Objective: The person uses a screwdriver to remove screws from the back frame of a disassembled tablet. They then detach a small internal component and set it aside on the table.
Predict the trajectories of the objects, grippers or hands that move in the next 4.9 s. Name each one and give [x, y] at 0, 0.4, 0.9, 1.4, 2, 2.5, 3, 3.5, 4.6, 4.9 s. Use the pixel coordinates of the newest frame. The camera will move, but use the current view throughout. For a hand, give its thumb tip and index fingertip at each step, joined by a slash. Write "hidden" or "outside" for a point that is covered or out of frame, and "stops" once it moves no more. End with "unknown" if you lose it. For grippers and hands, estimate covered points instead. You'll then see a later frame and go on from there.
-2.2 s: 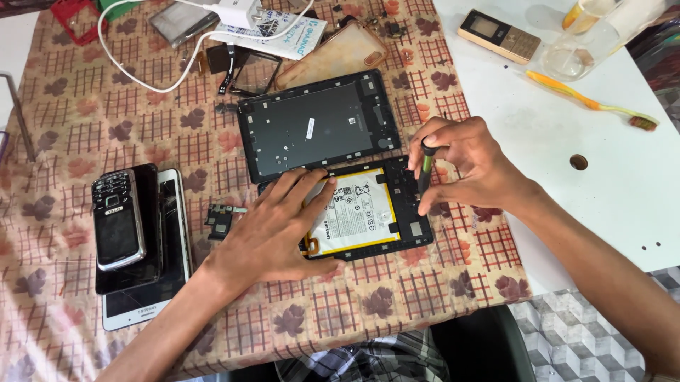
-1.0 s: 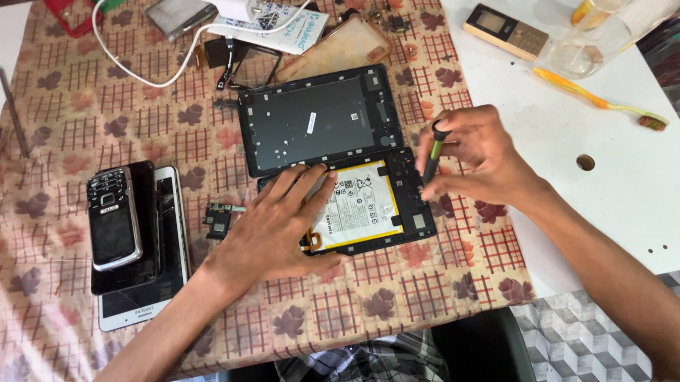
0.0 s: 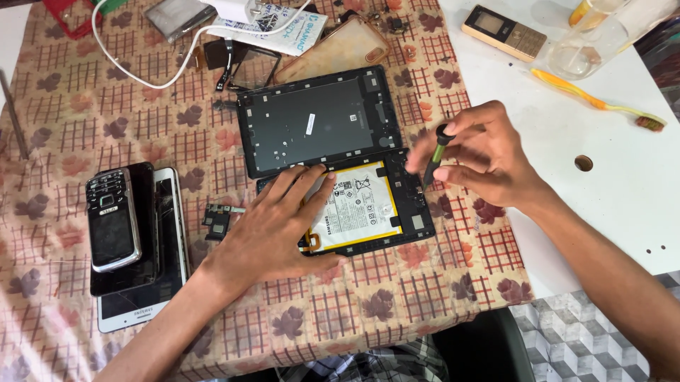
black and green screwdriver: [436, 158] [435, 160] [438, 157] [437, 154] [431, 155] [433, 155] [448, 143] [439, 147] [455, 140] [453, 138]
left hand: [333, 265]/[321, 181] [333, 266]/[321, 182] [333, 267]/[323, 182] [334, 266]/[323, 181] [336, 267]/[323, 181] [336, 268]/[324, 180] [337, 271]/[324, 182] [367, 216]/[364, 167] [310, 146]/[318, 143] [273, 138]/[276, 133]
right hand: [436, 174]/[455, 132] [434, 176]/[452, 135] [436, 177]/[460, 134] [424, 182]/[447, 126] [428, 177]/[441, 128] [430, 175]/[444, 125] [441, 159]/[483, 110] [429, 161]/[479, 117] [443, 152]/[501, 103] [442, 153]/[499, 108]

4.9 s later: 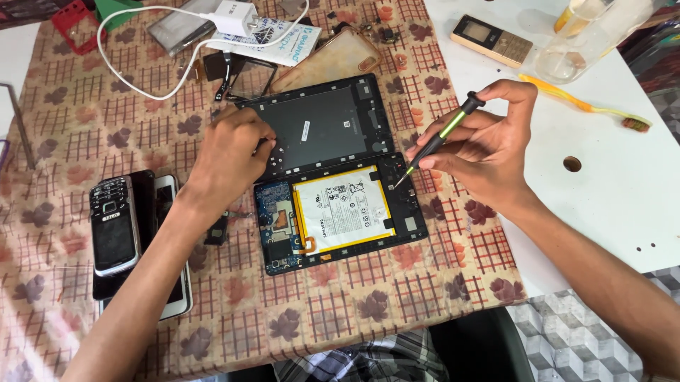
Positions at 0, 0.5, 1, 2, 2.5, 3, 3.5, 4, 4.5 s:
black and green screwdriver: [439, 139] [437, 134] [423, 155] [423, 188] [434, 190] [451, 192] [451, 195] [449, 197] [438, 207]
left hand: [267, 143]/[269, 139] [271, 141]/[269, 138] [314, 198]/[311, 194] [330, 270]/[340, 189] stops
right hand: [428, 154]/[480, 109] [426, 150]/[474, 100] [421, 175]/[436, 123] [427, 208]/[431, 161] [435, 208]/[456, 159] [449, 210]/[482, 162] [448, 212]/[481, 168] [447, 213]/[480, 172] [436, 229]/[452, 184]

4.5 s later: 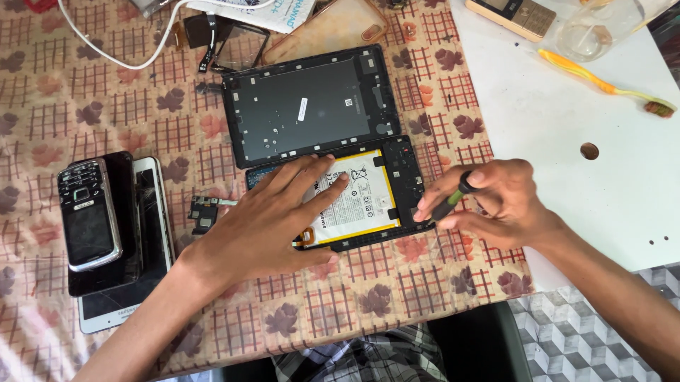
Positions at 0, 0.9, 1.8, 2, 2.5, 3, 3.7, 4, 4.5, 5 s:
right hand: [444, 221]/[470, 177] [436, 221]/[455, 178] [459, 215]/[473, 177] [435, 229]/[451, 178] [449, 218]/[465, 173] [451, 225]/[464, 187] [453, 215]/[467, 181] [451, 212]/[464, 171] [450, 226]/[482, 164] [450, 214]/[475, 169]

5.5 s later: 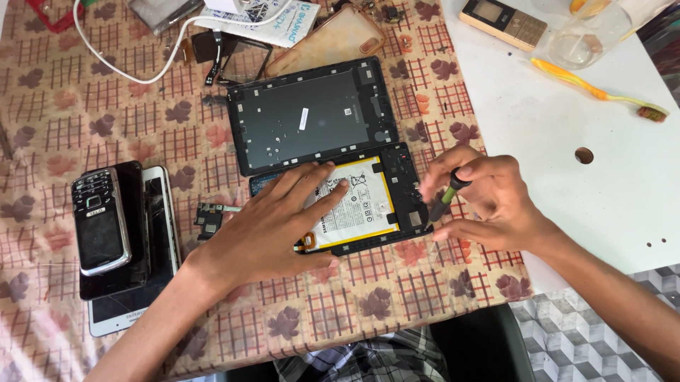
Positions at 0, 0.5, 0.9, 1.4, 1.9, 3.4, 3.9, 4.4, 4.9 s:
black and green screwdriver: [445, 197] [451, 195] [449, 200] [451, 197] [453, 195] [505, 151] [500, 150] [481, 147] [459, 103]
left hand: [333, 265]/[343, 182] [334, 265]/[341, 184] [334, 272]/[344, 184] [416, 248]/[411, 221] [419, 232]/[426, 229] [272, 122]/[279, 107] [269, 120]/[278, 117] [283, 123]/[283, 120] [346, 248]/[329, 178]
right hand: [441, 233]/[463, 175] [441, 222]/[467, 173] [444, 226]/[468, 183] [450, 213]/[473, 173] [454, 213]/[477, 168] [489, 173]/[556, 121] [483, 172]/[550, 124] [468, 168]/[525, 123] [449, 118]/[496, 80]

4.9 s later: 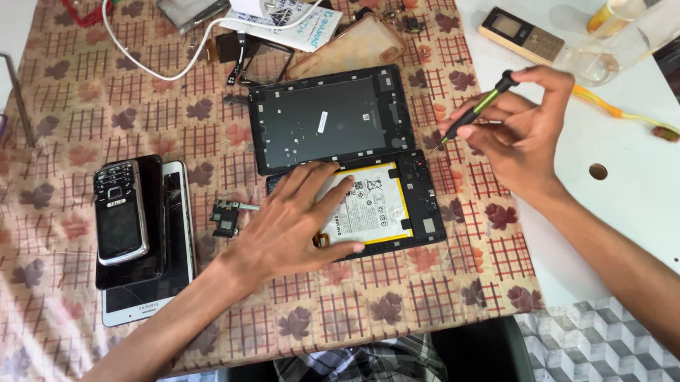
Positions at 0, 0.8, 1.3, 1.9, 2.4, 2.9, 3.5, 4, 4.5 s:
black and green screwdriver: [475, 110] [464, 118] [465, 119] [462, 123] [464, 121] [461, 123] [458, 121] [455, 115] [446, 125]
right hand: [465, 125]/[513, 89] [456, 133]/[499, 99] [456, 131]/[501, 101] [457, 136]/[495, 101] [460, 133]/[499, 100] [460, 134]/[496, 101] [441, 142]/[487, 96] [439, 138]/[474, 88] [427, 160]/[471, 104]

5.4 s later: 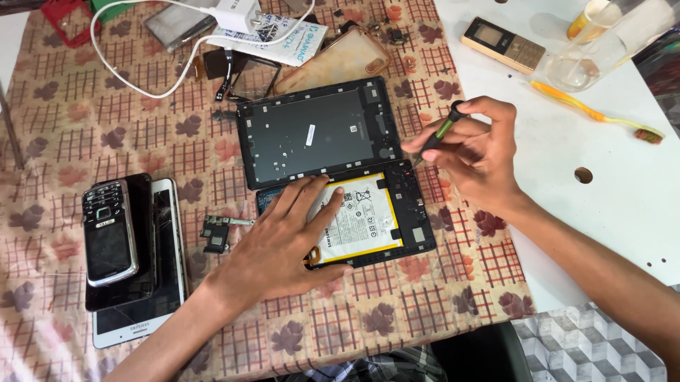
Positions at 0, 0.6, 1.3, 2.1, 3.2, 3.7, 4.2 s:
black and green screwdriver: [438, 134] [434, 137] [434, 139] [431, 135] [433, 135] [443, 129] [443, 148]
left hand: [347, 273]/[334, 194] [346, 274]/[336, 192] [347, 273]/[337, 192] [347, 272]/[333, 194] [348, 272]/[334, 194] [347, 273]/[337, 193] [357, 230]/[351, 185]
right hand: [426, 152]/[456, 110] [411, 164]/[451, 111] [412, 160]/[448, 113] [415, 149]/[439, 106] [424, 154]/[446, 110] [431, 150]/[472, 107] [432, 164]/[482, 119]

